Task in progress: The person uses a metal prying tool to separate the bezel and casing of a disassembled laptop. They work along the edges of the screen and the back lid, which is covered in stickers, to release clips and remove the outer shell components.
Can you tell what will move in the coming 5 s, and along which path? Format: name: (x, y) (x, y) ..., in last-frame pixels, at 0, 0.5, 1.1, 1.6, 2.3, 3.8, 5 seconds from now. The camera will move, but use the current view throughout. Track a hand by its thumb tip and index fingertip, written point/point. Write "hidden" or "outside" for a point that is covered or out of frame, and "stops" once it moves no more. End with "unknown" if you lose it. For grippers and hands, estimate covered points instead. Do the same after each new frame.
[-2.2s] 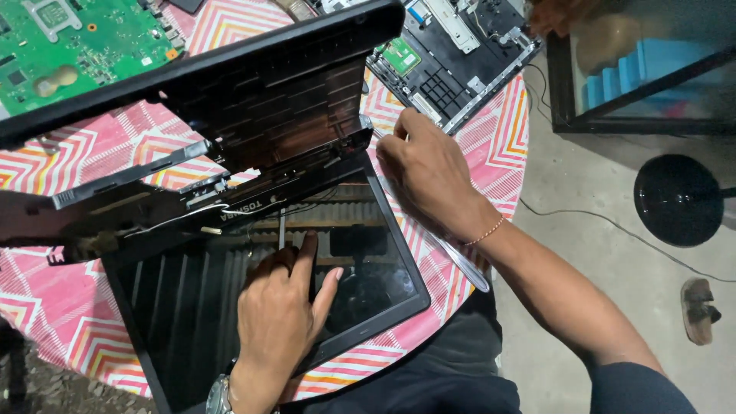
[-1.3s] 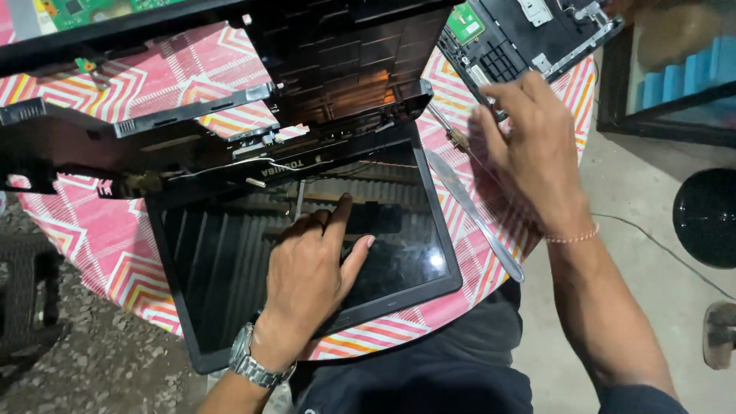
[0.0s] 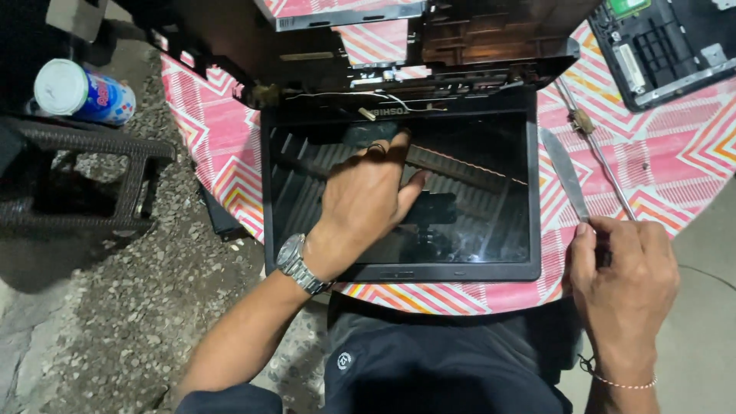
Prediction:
left hand: (422, 176)/(403, 135) (383, 159)/(372, 156) (491, 289)/(477, 252) (506, 288)/(480, 262) (480, 286)/(447, 254) (425, 284)/(392, 260) (431, 276)/(413, 245)
right hand: (589, 227)/(598, 222) (574, 219)/(598, 210) (585, 212)/(598, 206) (592, 216)/(601, 211) (537, 279)/(549, 260) (510, 278)/(526, 261) (485, 271)/(489, 251)

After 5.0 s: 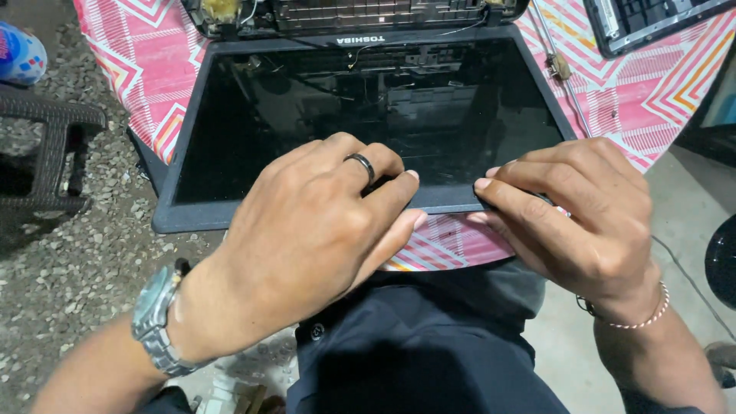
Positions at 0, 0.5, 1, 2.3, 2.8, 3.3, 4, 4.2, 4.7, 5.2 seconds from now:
black Toshiba laptop: (362, 83) (373, 81) (374, 80) (385, 98) (374, 95) (377, 93) (375, 95) (375, 93) (372, 93) (367, 94)
metal butter knife: hidden hidden hidden (584, 209) (571, 301) (532, 300) (541, 288) (543, 283) (540, 283) (559, 292)
left hand: (421, 216)/(400, 185) (394, 211)/(375, 214) (401, 204)/(390, 218) (496, 222)/(492, 219) (480, 213)/(483, 219) (487, 212)/(486, 221) (494, 214)/(478, 229) (493, 213)/(481, 232) (518, 226)/(517, 182) (521, 228)/(519, 182)
right hand: (480, 205)/(482, 185) (483, 204)/(488, 187) (491, 202)/(495, 185) (578, 229)/(596, 207) (577, 321)/(567, 310) (536, 325)/(538, 299) (543, 304)/(549, 287) (535, 299)/(548, 276) (534, 303)/(543, 277) (557, 306)/(569, 287)

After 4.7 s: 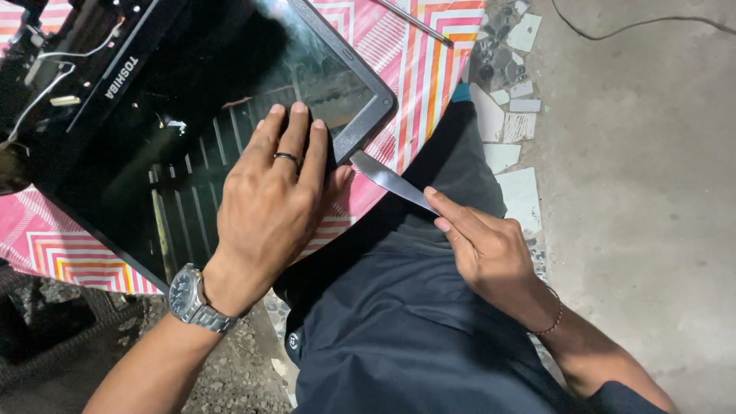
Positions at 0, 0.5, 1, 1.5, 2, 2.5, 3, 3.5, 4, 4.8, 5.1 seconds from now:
metal butter knife: (428, 202) (448, 202) (455, 202) (456, 199) (462, 188) (463, 183) (465, 185) (468, 185) (468, 185) (465, 186) (451, 198)
left hand: (351, 166)/(317, 123) (353, 167)/(322, 121) (348, 164)/(319, 123) (348, 165)/(318, 124) (344, 163)/(317, 125) (340, 164)/(313, 125) (337, 163)/(311, 126) (336, 161)/(311, 126) (317, 154)/(312, 127) (305, 153)/(311, 127) (303, 151)/(311, 127)
right hand: (443, 223)/(431, 193) (468, 212)/(456, 191) (473, 213)/(464, 192) (474, 210)/(465, 190) (478, 198)/(470, 177) (477, 195)/(470, 174) (477, 196)/(474, 173) (481, 199)/(477, 176) (479, 199)/(476, 175) (478, 200)/(474, 176) (463, 208)/(459, 185)

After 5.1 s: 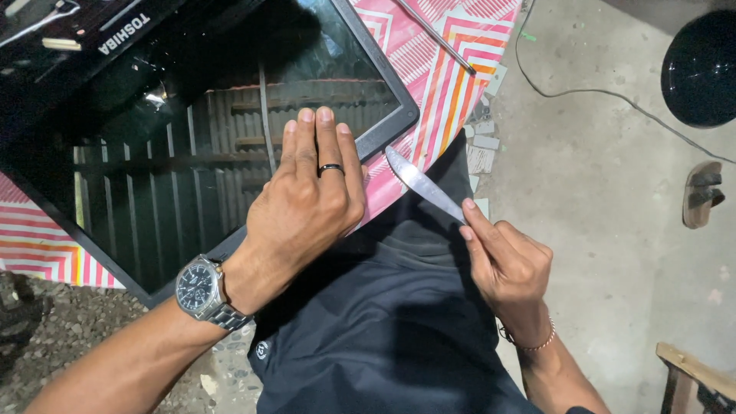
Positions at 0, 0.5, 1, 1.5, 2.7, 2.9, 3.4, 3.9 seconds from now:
metal butter knife: (458, 214) (463, 204) (460, 204) (465, 201) (466, 197) (465, 195) (475, 203) (476, 201)
left hand: (331, 148)/(343, 126) (332, 151)/(343, 126) (388, 142)/(355, 89) (368, 129)/(375, 94) (380, 136)/(381, 108) (384, 137)/(385, 110) stops
right hand: (467, 225)/(468, 203) (472, 216)/(471, 194) (475, 220)/(468, 197) (478, 217)/(469, 195) (480, 212)/(471, 195) (480, 211)/(471, 196) (482, 211)/(485, 191) (484, 212)/(482, 194)

